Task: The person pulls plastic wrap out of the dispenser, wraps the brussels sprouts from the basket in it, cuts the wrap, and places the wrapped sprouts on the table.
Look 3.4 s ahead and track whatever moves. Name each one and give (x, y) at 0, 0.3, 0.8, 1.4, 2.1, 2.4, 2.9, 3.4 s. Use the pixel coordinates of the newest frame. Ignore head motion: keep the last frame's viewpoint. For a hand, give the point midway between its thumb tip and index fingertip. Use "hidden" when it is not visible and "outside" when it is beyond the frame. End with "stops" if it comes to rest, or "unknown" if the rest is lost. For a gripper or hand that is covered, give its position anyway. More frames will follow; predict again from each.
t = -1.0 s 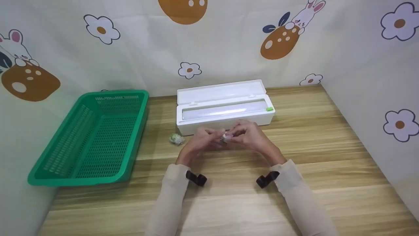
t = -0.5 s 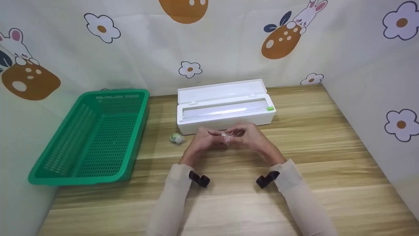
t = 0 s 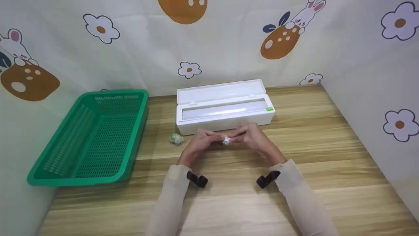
plastic-wrapped brussels sprout: (226, 140) (227, 139) (226, 141) (220, 138) (210, 141) (205, 143) (196, 147) (187, 151)
left hand: (221, 139) (222, 140) (223, 142) (215, 136) (205, 142) (200, 145) (190, 144) (182, 152)
right hand: (225, 141) (226, 139) (226, 140) (219, 139) (210, 142) (206, 143) (196, 147) (188, 150)

